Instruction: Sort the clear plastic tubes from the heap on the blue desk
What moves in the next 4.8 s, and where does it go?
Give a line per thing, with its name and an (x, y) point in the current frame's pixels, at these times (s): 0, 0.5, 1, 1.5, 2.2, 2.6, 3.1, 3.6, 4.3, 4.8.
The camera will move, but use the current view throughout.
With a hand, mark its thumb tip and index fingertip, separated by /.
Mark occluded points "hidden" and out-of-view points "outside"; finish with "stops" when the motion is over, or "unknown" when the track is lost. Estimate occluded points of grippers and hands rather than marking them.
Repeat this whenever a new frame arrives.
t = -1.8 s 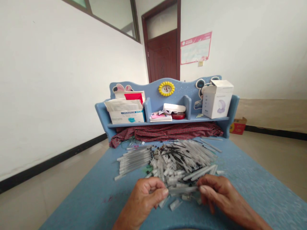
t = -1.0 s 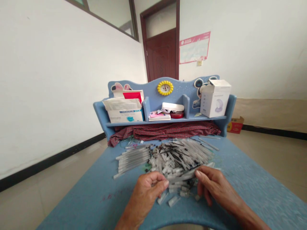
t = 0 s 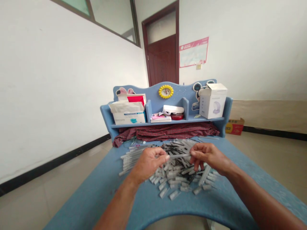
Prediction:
clear plastic pen tube: (179, 156) (179, 152) (175, 153) (175, 152) (175, 153) (177, 155) (179, 158) (162, 142) (180, 161) (180, 167)
left hand: (169, 156)/(167, 162) (169, 153)/(167, 157) (166, 155)/(165, 159) (167, 155)/(165, 159) (167, 154)/(163, 166) (168, 156)/(163, 168) (169, 158)/(164, 170) (155, 146)/(153, 156) (173, 160)/(169, 170) (171, 166)/(173, 172)
right hand: (190, 153)/(192, 157) (189, 153)/(192, 151) (184, 150)/(190, 155) (184, 148)/(188, 153) (199, 154)/(199, 154) (196, 152)/(197, 154) (187, 155)/(194, 160) (203, 135)/(207, 139) (184, 161)/(182, 158) (188, 170)/(196, 176)

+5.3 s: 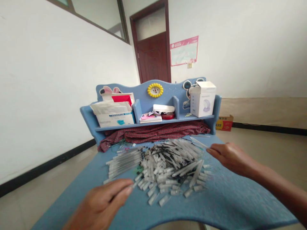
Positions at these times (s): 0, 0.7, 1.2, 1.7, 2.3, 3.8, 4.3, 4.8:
clear plastic pen tube: (200, 143) (180, 147) hidden hidden hidden hidden hidden hidden
clear plastic pen tube: hidden hidden (131, 168) (137, 160) (167, 155) (167, 158) (167, 158) (167, 160)
left hand: (132, 192)/(135, 192) (159, 173)/(163, 168) (126, 175)/(128, 176) (131, 167)/(132, 168) (161, 159)/(164, 158) (161, 163)/(164, 164) (159, 162)/(163, 166) (161, 165)/(164, 168)
right hand: (210, 152)/(216, 161) (181, 146)/(187, 151) (183, 147)/(190, 154) (170, 152)/(178, 158) (173, 152)/(177, 157) (170, 155)/(173, 157) (174, 153)/(175, 151) (172, 158)/(174, 160)

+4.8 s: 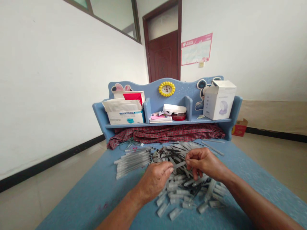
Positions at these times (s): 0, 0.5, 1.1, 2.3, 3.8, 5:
clear plastic pen tube: (179, 165) (162, 151) (165, 154) (183, 170) (219, 161) (192, 150)
thin black pen refill: hidden (199, 144) (194, 149) hidden hidden hidden
left hand: (172, 169)/(175, 173) (157, 155)/(158, 160) (160, 158)/(160, 164) (175, 172)/(177, 176) (139, 184)/(140, 190) (133, 172)/(138, 173)
right hand: (185, 163)/(187, 165) (206, 137)/(208, 140) (200, 151)/(202, 157) (186, 172)/(186, 168) (231, 172)/(237, 180) (194, 147)/(200, 155)

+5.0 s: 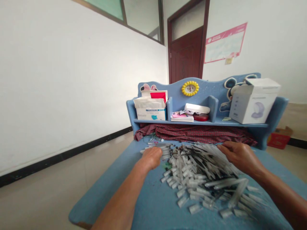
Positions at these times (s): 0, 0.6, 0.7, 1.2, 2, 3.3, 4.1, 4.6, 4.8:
clear plastic pen tube: (163, 152) (180, 152) (189, 155) (200, 161) (203, 165) (203, 161) (204, 162) (204, 164) (205, 165)
left hand: (155, 160)/(159, 162) (173, 157)/(174, 158) (180, 160)/(182, 161) (190, 163)/(193, 163) (194, 166)/(196, 170) (193, 163)/(196, 166) (196, 165)/(198, 169) (196, 166)/(196, 174) (196, 168)/(197, 175)
right hand: (217, 146)/(224, 156) (214, 154)/(213, 161) (210, 156)/(211, 164) (209, 158)/(220, 172) (210, 165)/(215, 171) (211, 160)/(211, 160) (212, 162)/(215, 165) (212, 162)/(218, 168) (214, 164)/(217, 166)

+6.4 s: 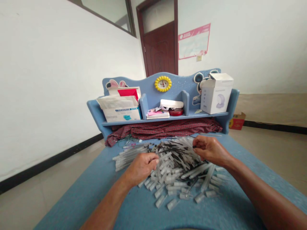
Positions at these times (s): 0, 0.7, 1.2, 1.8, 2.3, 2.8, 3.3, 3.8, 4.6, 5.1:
clear plastic pen tube: (164, 157) (167, 157) (177, 172) (175, 170) (190, 193) (215, 153) (184, 144) hidden hidden hidden
clear plastic pen tube: hidden hidden hidden hidden hidden hidden hidden (140, 156) (158, 149) (172, 151)
clear pen cap: hidden hidden hidden (161, 171) (175, 193) (141, 179) hidden hidden hidden hidden
left hand: (158, 161)/(159, 167) (160, 162)/(162, 166) (171, 177)/(174, 179) (166, 175)/(164, 180) (178, 202)/(167, 214) (144, 185)/(136, 198) (175, 171)/(170, 169) (135, 161)/(137, 161) (150, 156)/(151, 156) (167, 155)/(168, 156)
right hand: (195, 150)/(195, 149) (201, 155)/(201, 155) (182, 175)/(184, 175) (191, 173)/(194, 173) (208, 201)/(216, 206) (222, 158)/(229, 166) (186, 143)/(192, 148) (189, 146)/(197, 153) (179, 145)/(188, 154) (176, 150)/(186, 157)

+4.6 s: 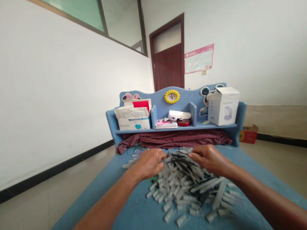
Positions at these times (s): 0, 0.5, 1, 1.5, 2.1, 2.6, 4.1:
clear plastic pen tube: (168, 158) (182, 159) (185, 163) (187, 164) (187, 165) (187, 164) (188, 169)
left hand: (160, 164)/(162, 164) (177, 164)/(179, 165) (180, 167)/(181, 168) (182, 169)/(183, 170) (182, 169)/(184, 170) (183, 169)/(184, 170) (182, 173)/(184, 180)
right hand: (190, 154)/(198, 164) (187, 159)/(197, 167) (190, 165)/(194, 167) (192, 165)/(199, 171) (191, 163)/(195, 166) (190, 163)/(195, 167) (193, 172)/(196, 167)

